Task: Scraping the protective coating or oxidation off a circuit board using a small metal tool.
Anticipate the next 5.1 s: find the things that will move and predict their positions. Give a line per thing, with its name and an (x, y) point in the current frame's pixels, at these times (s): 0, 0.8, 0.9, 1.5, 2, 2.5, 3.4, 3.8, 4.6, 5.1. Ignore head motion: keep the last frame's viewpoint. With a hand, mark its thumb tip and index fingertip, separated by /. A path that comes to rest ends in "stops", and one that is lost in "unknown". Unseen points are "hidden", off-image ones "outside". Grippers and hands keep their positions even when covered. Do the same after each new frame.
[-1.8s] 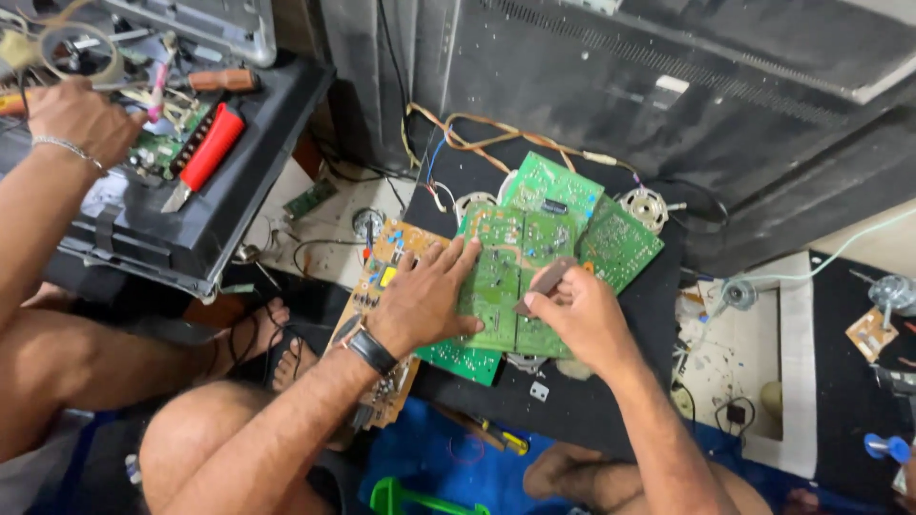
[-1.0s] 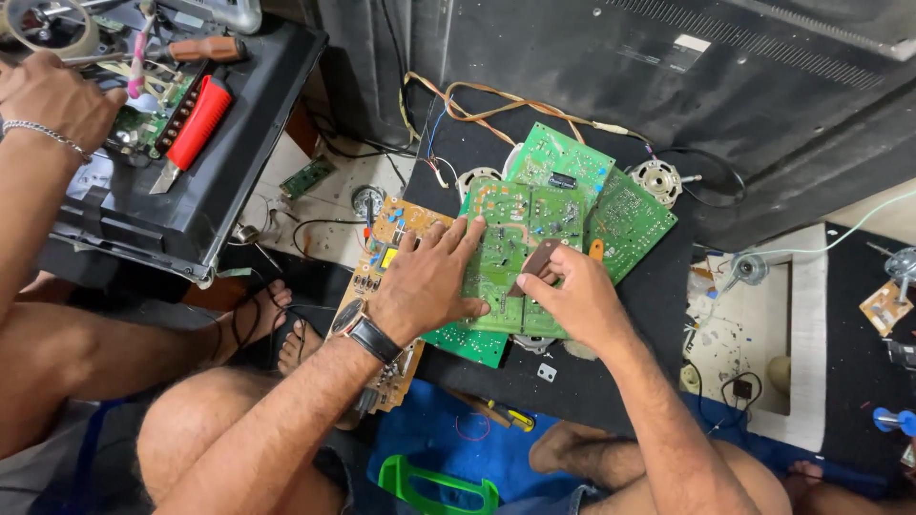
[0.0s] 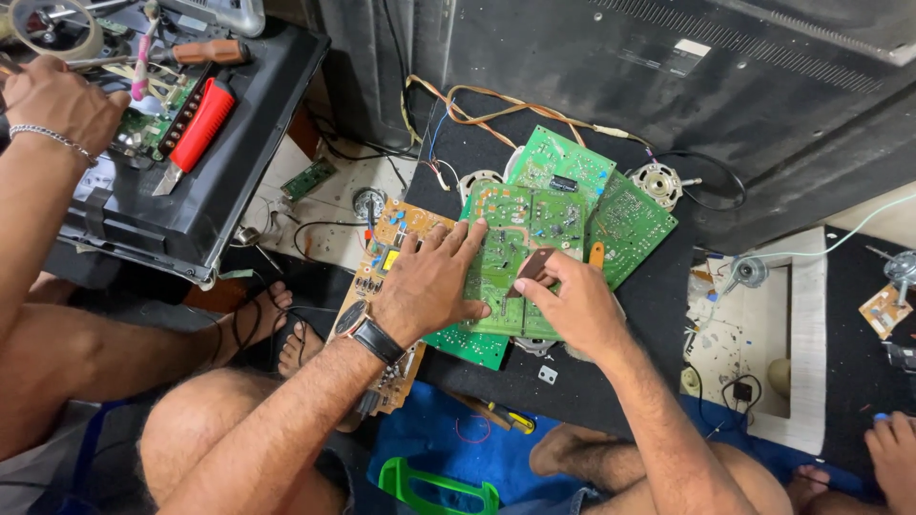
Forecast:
right hand: (527, 288)/(521, 281) (526, 284)/(525, 275) (528, 285)/(525, 275) (526, 285)/(521, 281) (517, 289)/(523, 294) (529, 285)/(527, 279) (530, 292)/(528, 290) (526, 293)/(527, 295) (529, 290)/(528, 285) (526, 297)/(526, 300)

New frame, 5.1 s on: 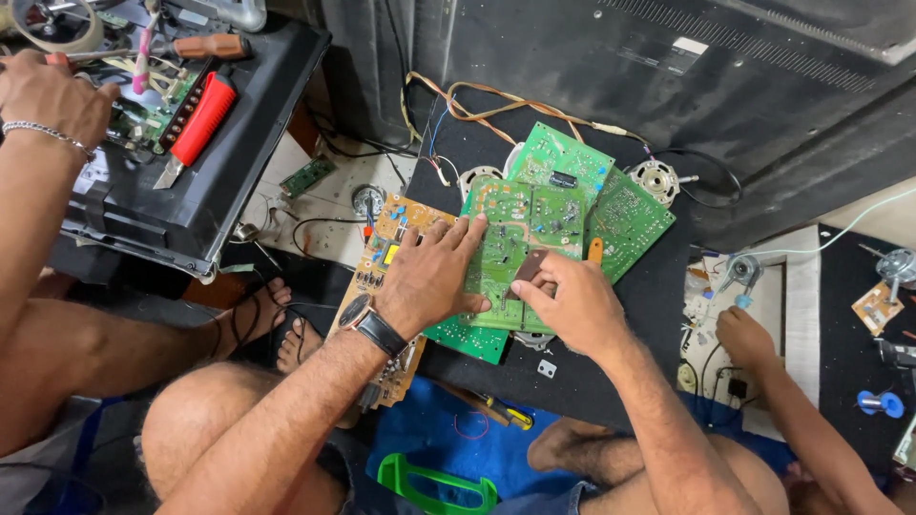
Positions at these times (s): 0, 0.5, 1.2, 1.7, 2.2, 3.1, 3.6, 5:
flat metal scraper blade: (527, 272) (527, 270) (526, 263) (532, 264) (528, 268) (625, 237) (618, 250) (589, 258)
left hand: (490, 310)/(479, 216) (491, 311)/(480, 215) (488, 311)/(480, 215) (491, 311)/(480, 215) (490, 311)/(481, 215) (486, 312)/(478, 215) (475, 288)/(479, 215) (488, 267)/(498, 261)
right hand: (522, 289)/(522, 291) (522, 286)/(523, 289) (522, 284)/(523, 283) (528, 285)/(525, 279) (524, 286)/(523, 284) (601, 244)/(611, 245) (597, 253)/(603, 255) (574, 263)/(582, 275)

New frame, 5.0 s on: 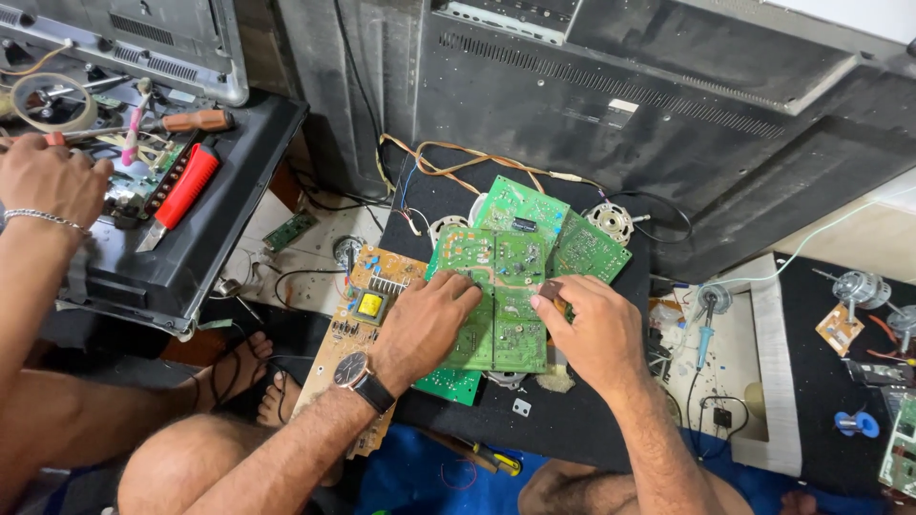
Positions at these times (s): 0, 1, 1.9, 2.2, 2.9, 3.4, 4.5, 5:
flat metal scraper blade: (551, 292) (550, 292) (543, 306) (532, 309) stops
right hand: (538, 297)/(546, 308) (537, 298)/(540, 305) (528, 307)/(529, 315) (521, 312)/(518, 311) (525, 318)/(520, 318) stops

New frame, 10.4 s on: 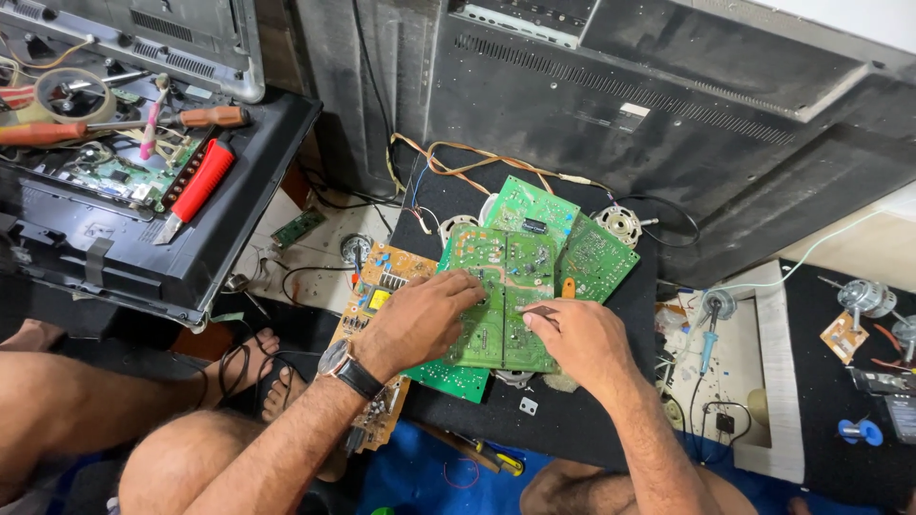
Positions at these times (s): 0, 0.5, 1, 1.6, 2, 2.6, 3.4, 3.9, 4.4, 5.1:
flat metal scraper blade: (541, 310) (539, 310) (538, 310) (541, 310) (540, 303) (577, 295) (593, 274) (570, 262) (550, 256) (553, 264)
olive-green circuit board: (504, 299) (503, 297) (502, 298) (504, 298) (504, 298) (506, 297) (531, 291) (539, 322) (520, 316) (517, 322)
left hand: (454, 323)/(482, 295) (458, 330)/(480, 296) (457, 329)/(479, 294) (457, 328)/(480, 294) (457, 328)/(481, 293) (456, 302)/(451, 256) (484, 325)/(482, 282) (516, 420)/(528, 391) (502, 400)/(513, 378) (489, 393)/(488, 366)
right hand: (534, 321)/(524, 315) (533, 320)/(523, 316) (533, 320)/(522, 316) (532, 319)/(523, 314) (531, 310)/(527, 311) (556, 307)/(558, 310) (566, 274)/(562, 282) (552, 270)/(544, 258) (539, 259)/(524, 257) (539, 269)/(530, 262)

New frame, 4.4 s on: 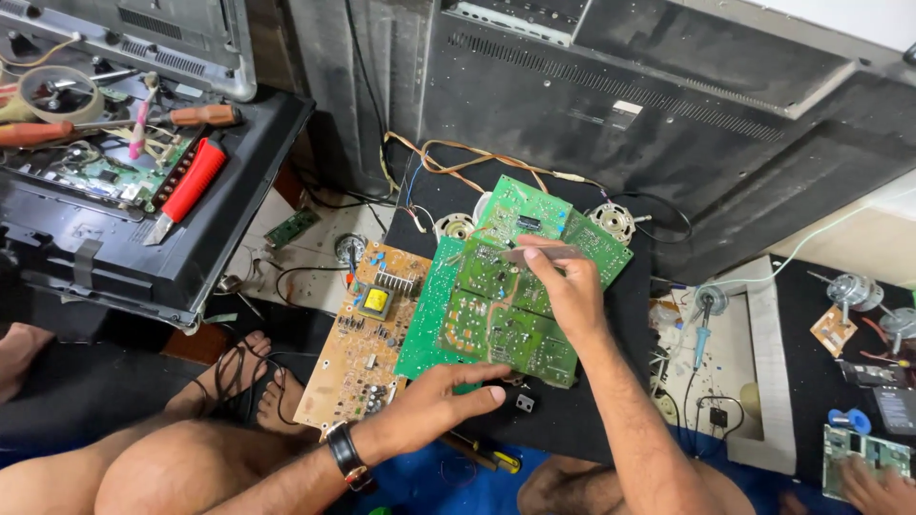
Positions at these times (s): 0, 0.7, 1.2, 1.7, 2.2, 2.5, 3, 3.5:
flat metal scraper blade: (541, 253) (545, 261) (591, 321) (577, 308) (562, 296) (558, 296) (567, 301) (595, 299)
olive-green circuit board: (512, 313) (509, 319) (512, 321) (500, 314) (481, 298) (476, 300) stops
left hand: (494, 396)/(505, 375) (481, 389)/(480, 364) (441, 325)/(418, 321) (425, 312)/(423, 319) (410, 281)/(411, 296) (408, 279)/(403, 291) (410, 274)/(407, 274) (357, 244)/(365, 241)
right hand: (531, 256)/(516, 255) (530, 267)/(521, 260) (577, 322)/(603, 340) (567, 321)/(581, 335) (550, 306)/(563, 320) (551, 306)/(565, 324) (561, 313)/(585, 332) (586, 309)/(601, 330)

